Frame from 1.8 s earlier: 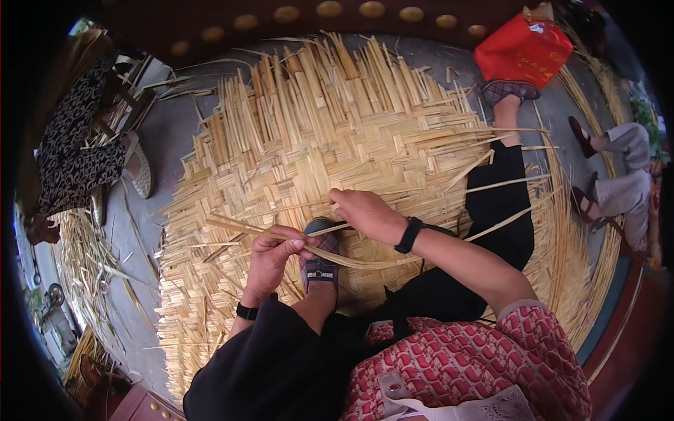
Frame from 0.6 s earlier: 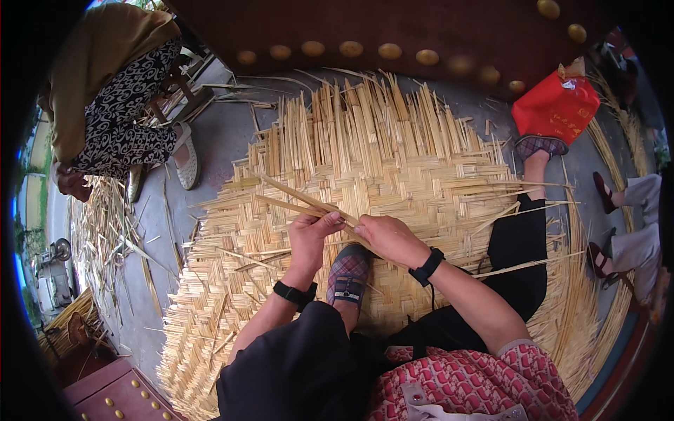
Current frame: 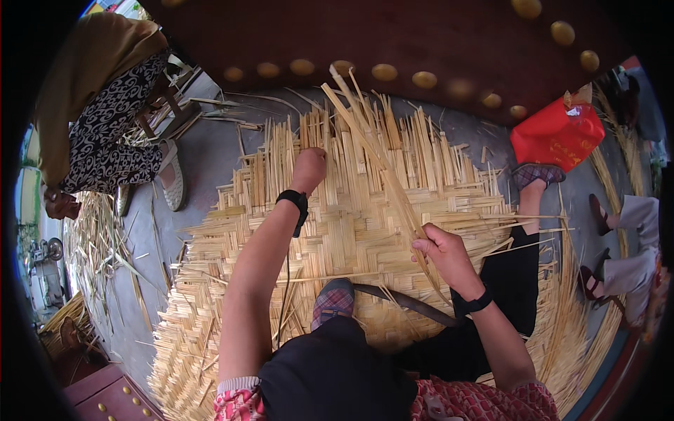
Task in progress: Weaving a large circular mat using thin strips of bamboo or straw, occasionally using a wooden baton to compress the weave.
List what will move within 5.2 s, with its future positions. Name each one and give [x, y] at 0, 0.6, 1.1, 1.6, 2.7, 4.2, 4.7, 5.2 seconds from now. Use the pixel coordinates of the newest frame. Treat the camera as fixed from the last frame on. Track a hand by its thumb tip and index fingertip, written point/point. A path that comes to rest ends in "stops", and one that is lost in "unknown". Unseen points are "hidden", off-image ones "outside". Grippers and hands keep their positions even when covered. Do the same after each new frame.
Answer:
bunch of long flat reed strips: [398, 195] [456, 232] [448, 211] [340, 160] [349, 185] [344, 188] stops
left hand: [321, 161]/[324, 155] [340, 169]/[336, 163] [354, 168]/[349, 156] [328, 153]/[340, 144] [292, 188]/[292, 179] [314, 179]/[311, 164] [250, 193]/[245, 183] [259, 171]/[262, 170]
right hand: [415, 242]/[420, 244] [441, 260]/[441, 260] [441, 234]/[443, 240] [367, 167]/[363, 162] [388, 196]/[386, 183] [327, 181]/[331, 180] [312, 175]/[311, 165] [293, 210]/[288, 207]

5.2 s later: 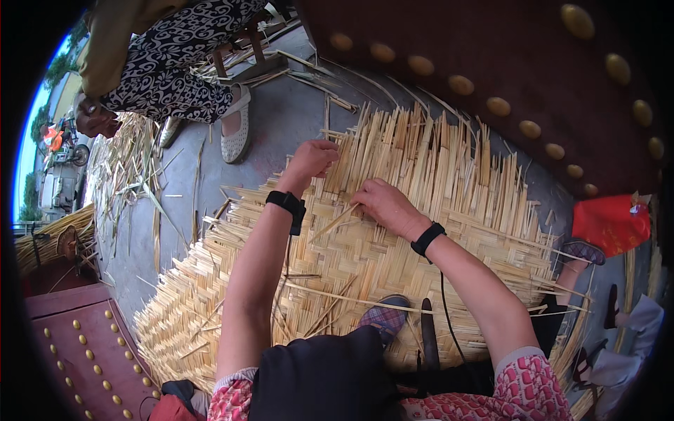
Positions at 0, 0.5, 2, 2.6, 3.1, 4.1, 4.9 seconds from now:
bunch of long flat reed strips: [437, 216] [437, 216] [437, 216] [454, 217] [505, 234] stops
left hand: [335, 153]/[337, 154] [340, 173]/[341, 159] [377, 214]/[381, 189] [387, 224]/[370, 186] [399, 229]/[413, 191] [454, 194]/[451, 192] [415, 229]/[408, 192]
right hand: [362, 209]/[357, 203] [357, 195]/[360, 193] [468, 207]/[470, 206] [453, 206]/[459, 203] [496, 229]/[483, 229] [465, 193]/[463, 191] [476, 208]/[499, 176]

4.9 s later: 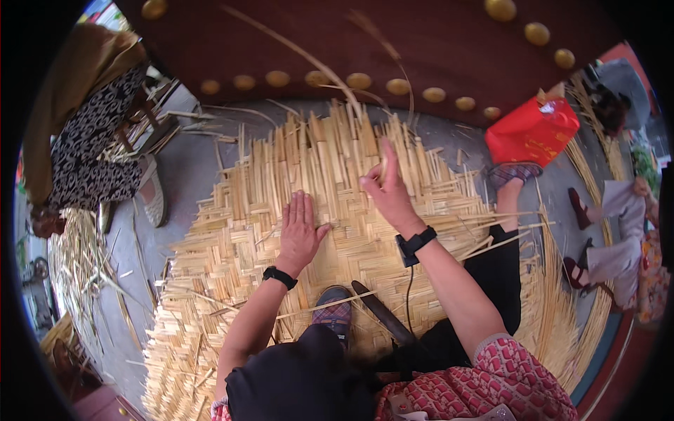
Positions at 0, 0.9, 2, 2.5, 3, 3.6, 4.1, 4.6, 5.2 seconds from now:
short flat reed piece: hidden hidden [222, 313] [222, 290] [373, 232] [354, 235] [384, 262] [378, 259] [369, 255]
left hand: [327, 225]/[306, 196] [362, 208]/[366, 187] [264, 344]/[263, 336] [258, 298]/[256, 304] [379, 234]/[379, 228] [379, 249]/[377, 242] [386, 256]/[382, 254] [385, 258]/[381, 254] [375, 257]/[365, 254]
right hand: [366, 182]/[377, 144] [466, 186]/[474, 181] [435, 248]/[432, 235] [399, 284]/[394, 273] [397, 261]/[395, 258] [388, 259]/[387, 258] [387, 269]/[390, 270] [387, 263]/[388, 261] [378, 263]/[383, 263]

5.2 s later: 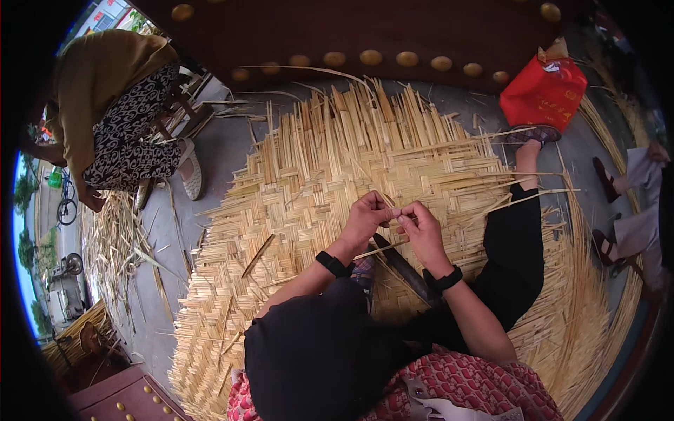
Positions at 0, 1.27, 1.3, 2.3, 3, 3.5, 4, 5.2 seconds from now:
bunch of long flat reed strips: [405, 152] [405, 152] [405, 152] [405, 152] [405, 152] [432, 142] hidden [436, 121]
short flat reed piece: [390, 204] [397, 179] [399, 173] hidden hidden hidden hidden hidden
left hand: [398, 211]/[388, 209] [385, 173]/[382, 174] [384, 163]/[380, 169] [368, 145]/[372, 139] [363, 162]/[361, 149] [398, 158]/[399, 154] [390, 145]/[387, 147] [376, 189]/[378, 172]
right hand: [400, 217]/[405, 217] [408, 181]/[407, 175] [414, 174]/[414, 171] [393, 135]/[391, 133] [416, 149]/[416, 148] [441, 160]/[436, 158] [418, 136]/[420, 132] [453, 147]/[454, 144]

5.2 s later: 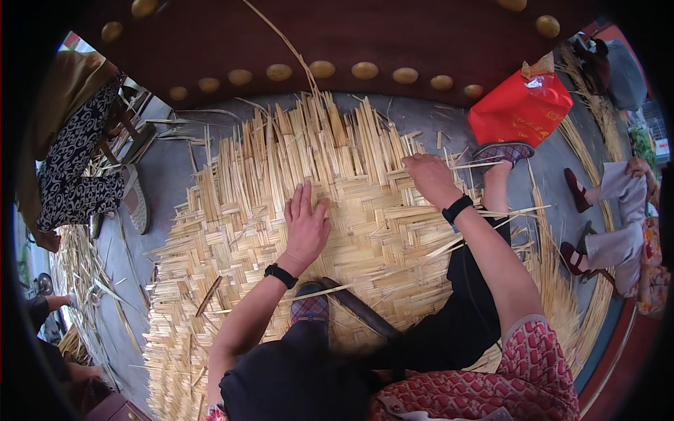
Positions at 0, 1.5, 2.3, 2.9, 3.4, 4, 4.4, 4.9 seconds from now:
left hand: [324, 221]/[326, 202] [324, 215]/[314, 187] [328, 205]/[320, 176] [331, 203]/[339, 181] [332, 207]/[339, 182] [344, 203]/[349, 180] [375, 212]/[389, 189] [377, 213]/[403, 188]
right hand: [411, 170]/[412, 165] [358, 207]/[352, 181] [390, 144]/[392, 139] [386, 151]/[390, 148] [385, 151]/[384, 151] [383, 152]/[384, 150] [383, 156]/[384, 152] [402, 261]/[418, 234]

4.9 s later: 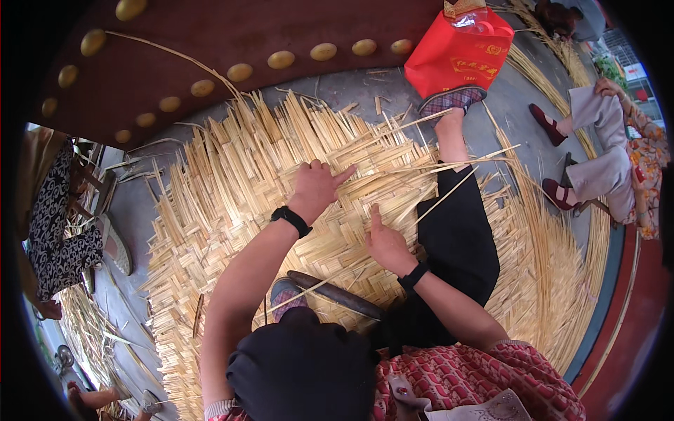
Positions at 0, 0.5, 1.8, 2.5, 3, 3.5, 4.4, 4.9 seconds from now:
long thin reed strip: [290, 300] [290, 300] [265, 257] [308, 208] [426, 191] [436, 170] [275, 91] [272, 91]
left hand: [334, 194]/[353, 163] [318, 205]/[319, 174] [246, 275]/[245, 270] [272, 218]/[269, 200] [228, 163]/[223, 164] [223, 163]/[222, 165] [199, 133]/[202, 126] [229, 162]/[229, 165]
right hand: [370, 236]/[381, 205] [364, 240]/[361, 219] [315, 265]/[313, 262] [300, 227]/[281, 217] [338, 221]/[328, 220] [330, 234]/[321, 234] [271, 151]/[278, 148] [260, 154]/[259, 154]

